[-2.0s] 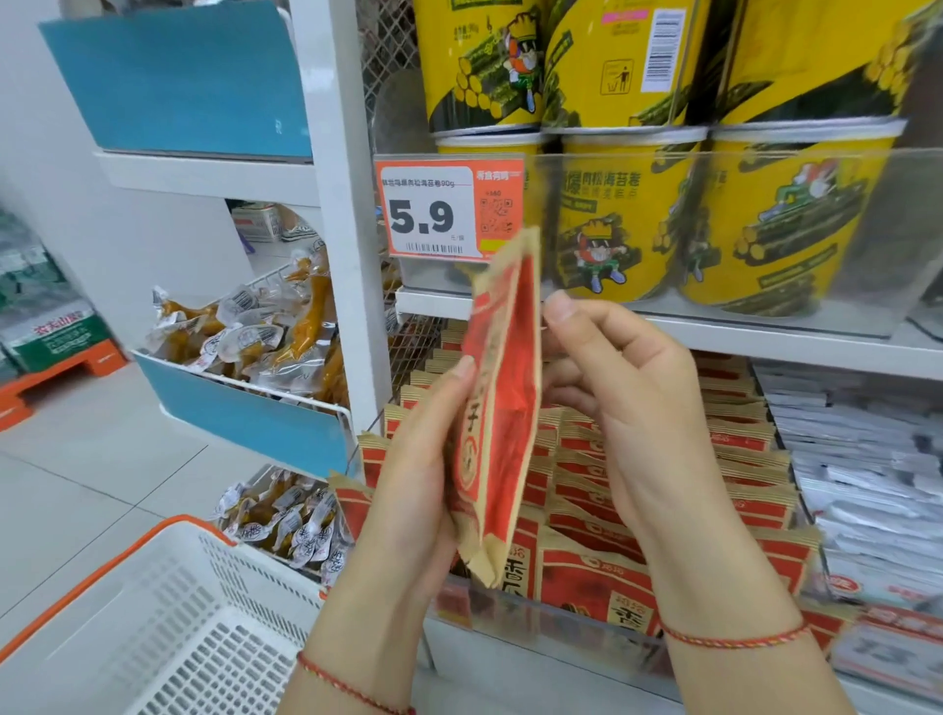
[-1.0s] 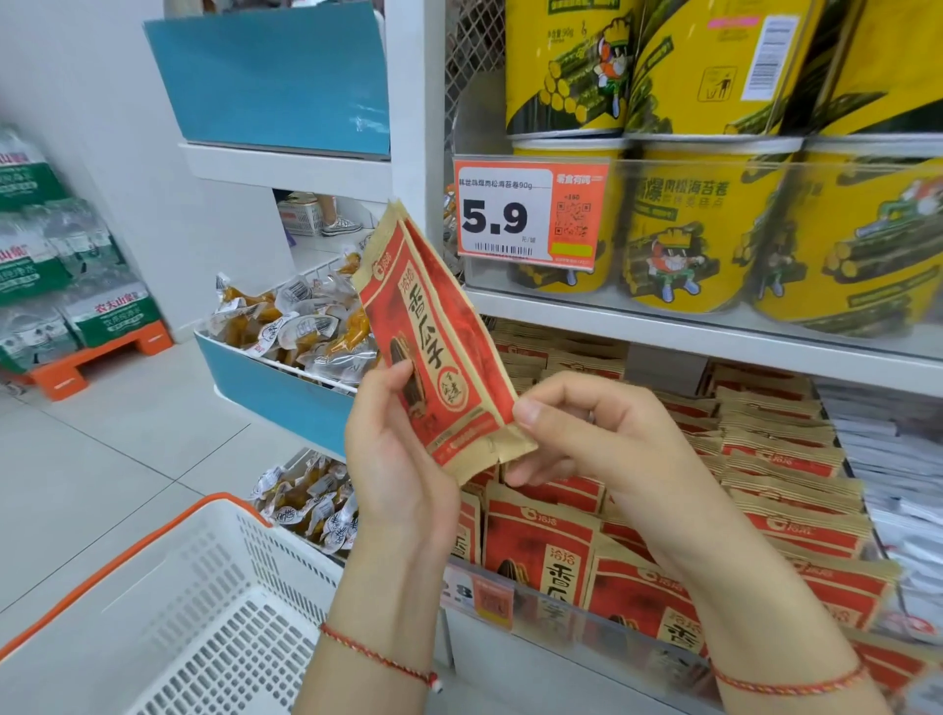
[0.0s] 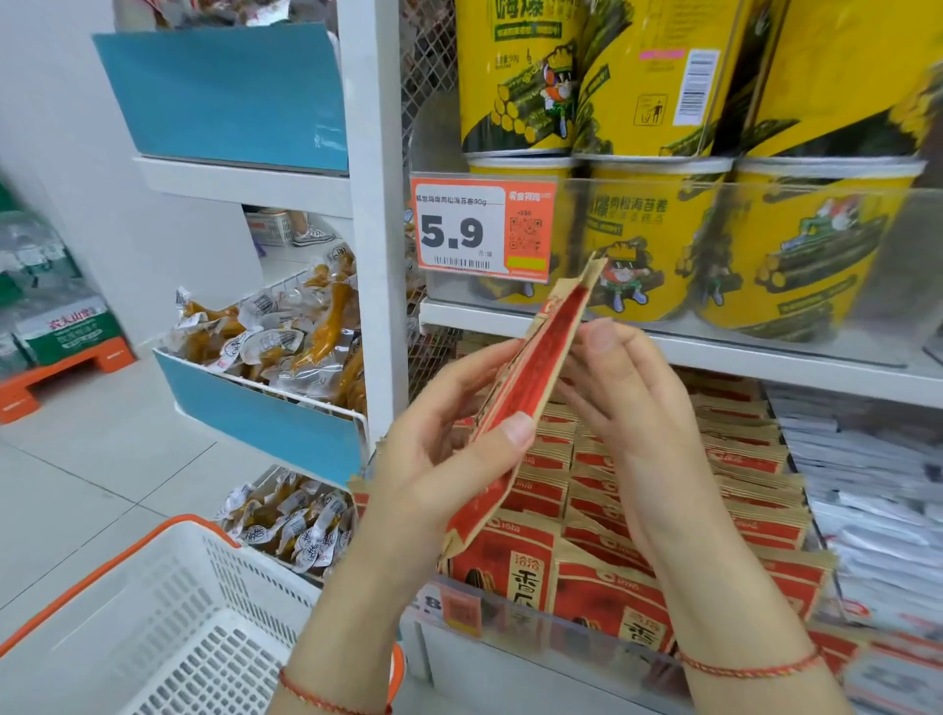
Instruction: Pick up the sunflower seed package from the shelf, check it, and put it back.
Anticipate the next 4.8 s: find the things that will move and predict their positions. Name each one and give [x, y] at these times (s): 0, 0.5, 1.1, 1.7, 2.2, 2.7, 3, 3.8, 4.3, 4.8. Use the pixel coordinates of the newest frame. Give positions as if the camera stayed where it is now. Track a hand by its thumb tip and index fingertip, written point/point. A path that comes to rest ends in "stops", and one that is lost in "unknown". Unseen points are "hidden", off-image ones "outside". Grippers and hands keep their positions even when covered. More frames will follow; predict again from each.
red and tan sunflower seed packet: [523, 395] [540, 415] [408, 352] [407, 351] [414, 345] [440, 316] [409, 350] [723, 403] [667, 398] [640, 384]
left hand: [530, 426]/[537, 348] [543, 425]/[533, 394] [429, 365]/[391, 342] [413, 353]/[395, 359] [441, 347]/[400, 375] [409, 345]/[409, 335] [470, 368]/[428, 323] [601, 399]/[586, 347] [589, 400]/[577, 355] [583, 399]/[567, 357]
right hand: [579, 334]/[556, 336] [591, 331]/[558, 344] [494, 396]/[481, 387] [473, 427]/[455, 445] [465, 424]/[457, 429] [509, 397]/[477, 349] [450, 462]/[436, 364] [768, 443]/[747, 360] [728, 422]/[685, 371] [685, 395]/[650, 365]

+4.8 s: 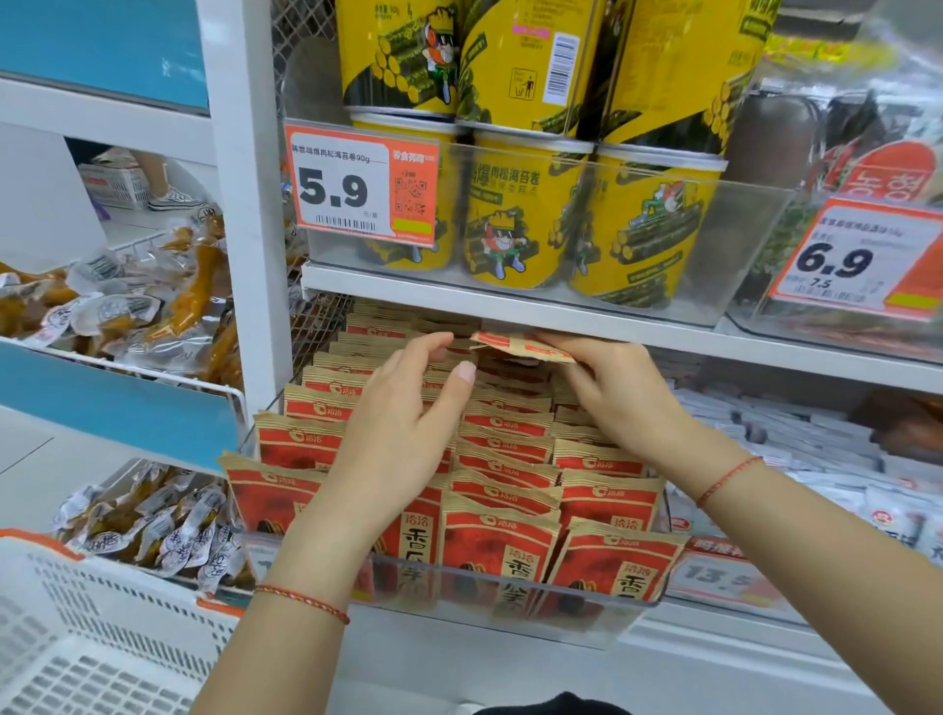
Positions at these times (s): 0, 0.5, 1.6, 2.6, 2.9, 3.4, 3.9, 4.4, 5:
left hand: [468, 359]/[455, 322] [471, 370]/[456, 331] [491, 390]/[470, 348] [509, 413]/[483, 371] [507, 413]/[482, 371] [506, 412]/[481, 370] [503, 410]/[480, 369] stops
right hand: [559, 359]/[530, 333] [552, 359]/[557, 329] [529, 330]/[542, 324] [546, 311]/[560, 294] [529, 338]/[548, 328] [554, 352]/[554, 348] [536, 360]/[543, 331] [496, 361]/[530, 322] [521, 334]/[532, 335]

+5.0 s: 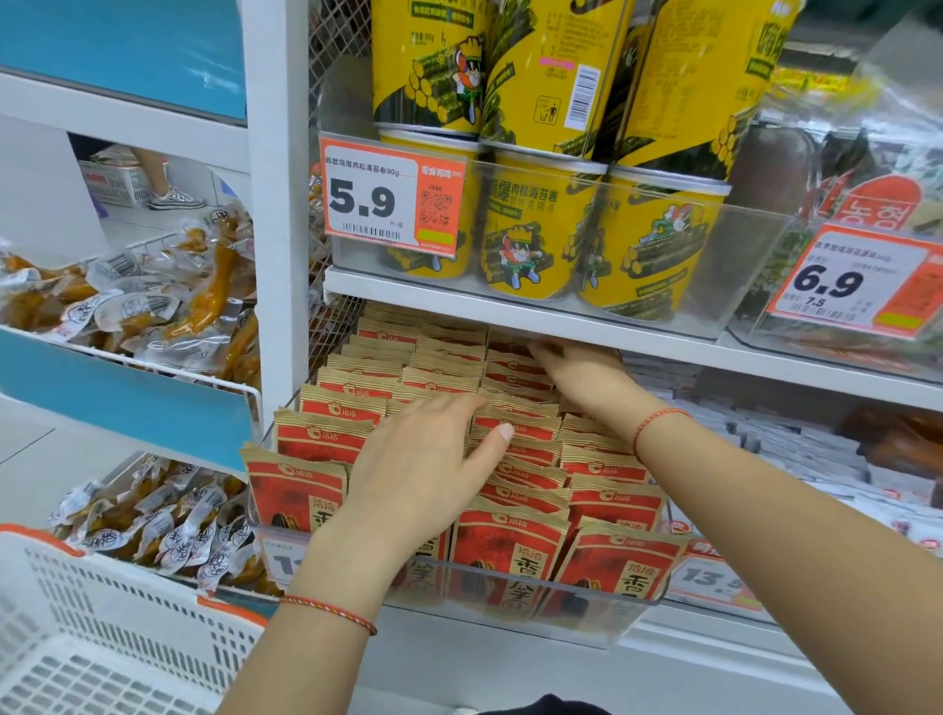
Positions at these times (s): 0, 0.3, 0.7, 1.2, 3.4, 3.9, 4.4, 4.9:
red and tan sunflower seed packet: hidden [515, 366] [520, 381] [518, 347] [307, 318] [278, 304] [304, 300] [320, 325]
left hand: [511, 414]/[491, 377] [509, 411]/[491, 374] [506, 413]/[491, 372] [511, 329]/[512, 306] [277, 311]/[305, 290] [248, 303]/[276, 272] [265, 281]/[289, 258] [294, 262]/[325, 244]
right hand: [529, 342]/[539, 343] [533, 350]/[536, 359] [549, 368]/[553, 372] [570, 188]/[555, 227] [402, 310]/[367, 325] [359, 348]/[344, 380] [380, 328]/[366, 367] [413, 303]/[395, 338]

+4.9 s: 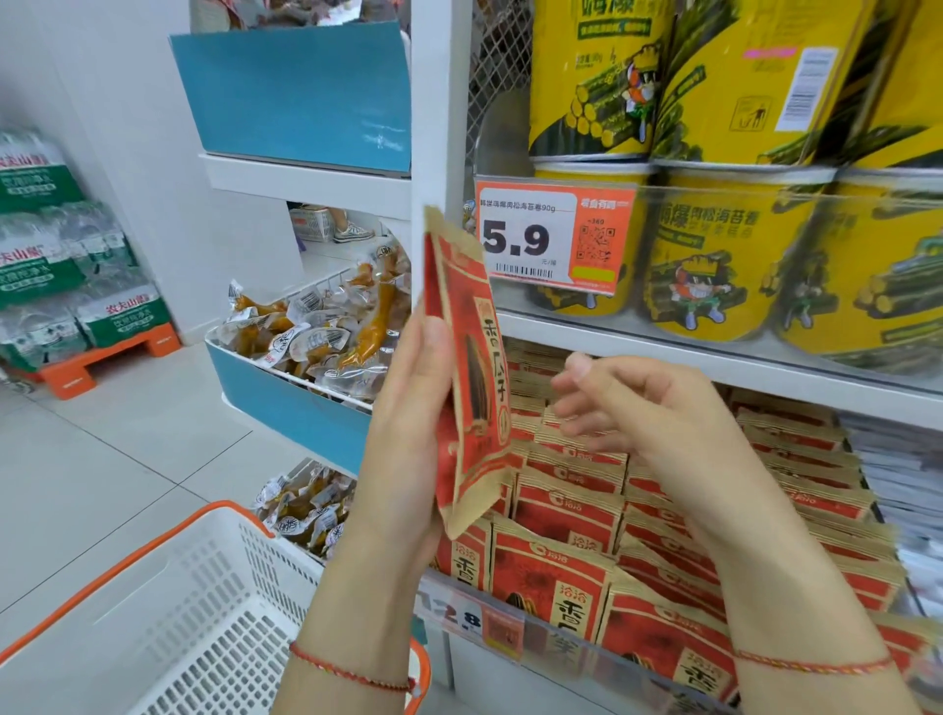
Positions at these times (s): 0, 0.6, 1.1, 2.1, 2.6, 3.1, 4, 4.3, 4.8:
red and tan sunflower seed packet: [469, 376] [550, 399] [498, 391] [421, 369] [438, 377] [544, 401] [815, 454] [759, 438] [702, 421]
left hand: [447, 316]/[476, 291] [576, 393]/[581, 333] [520, 369]/[477, 300] [433, 335]/[385, 313] [389, 333]/[455, 319] [506, 368]/[557, 365] [672, 487]/[638, 430] stops
right hand: [566, 353]/[545, 390] [601, 319]/[586, 331] [561, 355]/[538, 365] [506, 412]/[492, 444] [542, 387]/[526, 348] [602, 349]/[580, 359] [855, 493]/[838, 416] [794, 466]/[759, 397] [722, 422]/[726, 398]

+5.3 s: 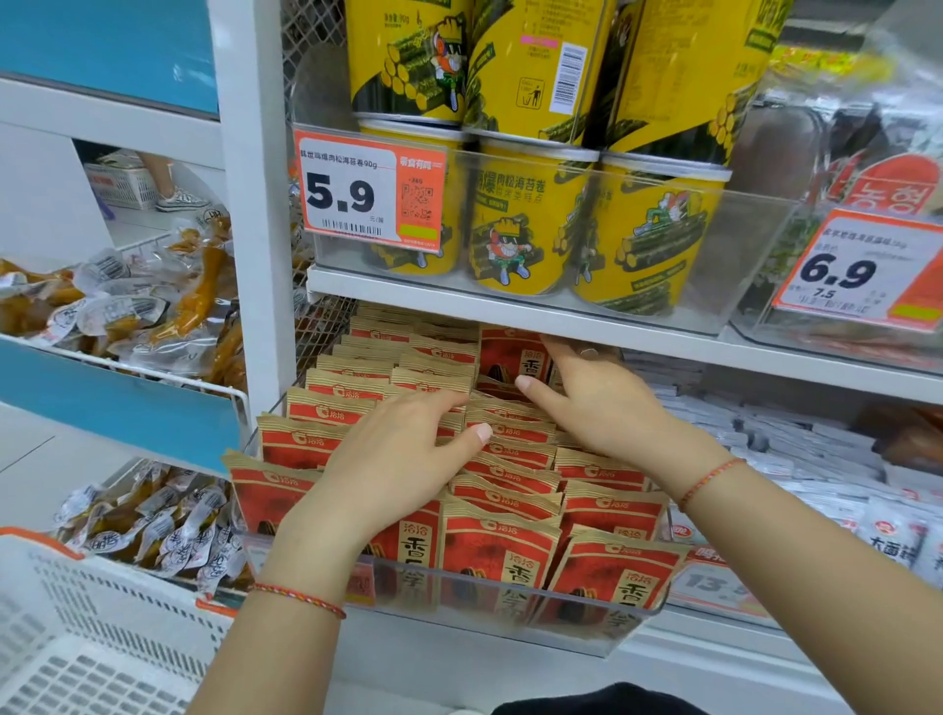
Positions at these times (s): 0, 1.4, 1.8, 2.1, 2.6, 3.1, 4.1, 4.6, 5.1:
red and tan sunflower seed packet: hidden [510, 385] [516, 383] [520, 384] [507, 347] [355, 299] [361, 298] [367, 298] [371, 302]
left hand: [493, 420]/[475, 380] [495, 419]/[473, 380] [496, 419]/[474, 380] [493, 417]/[470, 375] [492, 396]/[463, 312] [373, 322]/[355, 309] [373, 322]/[355, 302] [378, 321]/[363, 300] [384, 329]/[368, 307]
right hand: [518, 374]/[534, 320] [536, 375]/[531, 380] [542, 368]/[543, 367] [560, 379]/[563, 374] [576, 310]/[565, 308] [540, 379]/[525, 395] [441, 376]/[477, 335] [462, 368]/[488, 334] [482, 382]/[486, 342]

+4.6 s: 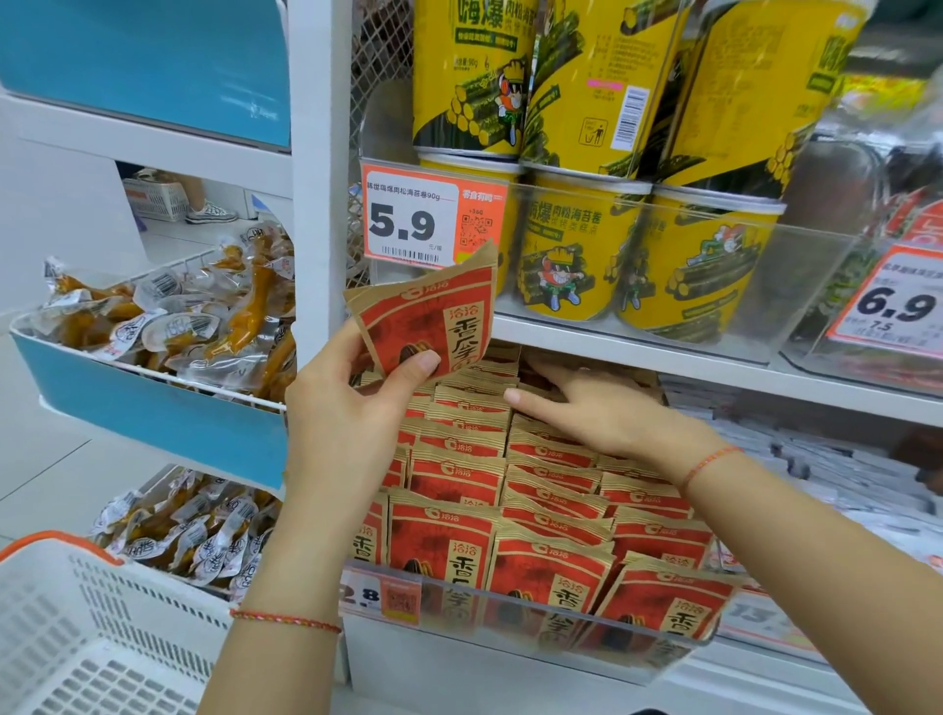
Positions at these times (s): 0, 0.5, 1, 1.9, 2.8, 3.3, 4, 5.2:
red and tan sunflower seed packet: [430, 324] [433, 328] [453, 352] [472, 389] [386, 339] [391, 333] [453, 381] [414, 365]
left hand: [438, 346]/[428, 327] [443, 354]/[432, 334] [434, 348]/[443, 331] [441, 350]/[485, 353] [338, 327]/[381, 323] [353, 324]/[386, 316] [486, 333]/[440, 259] [415, 315]/[410, 343]
right hand: [507, 390]/[527, 355] [534, 406]/[533, 365] [506, 290]/[473, 289] [515, 301]/[493, 332] [453, 396]/[436, 434] [463, 380]/[438, 412] [488, 340]/[458, 353] [473, 374]/[445, 395]

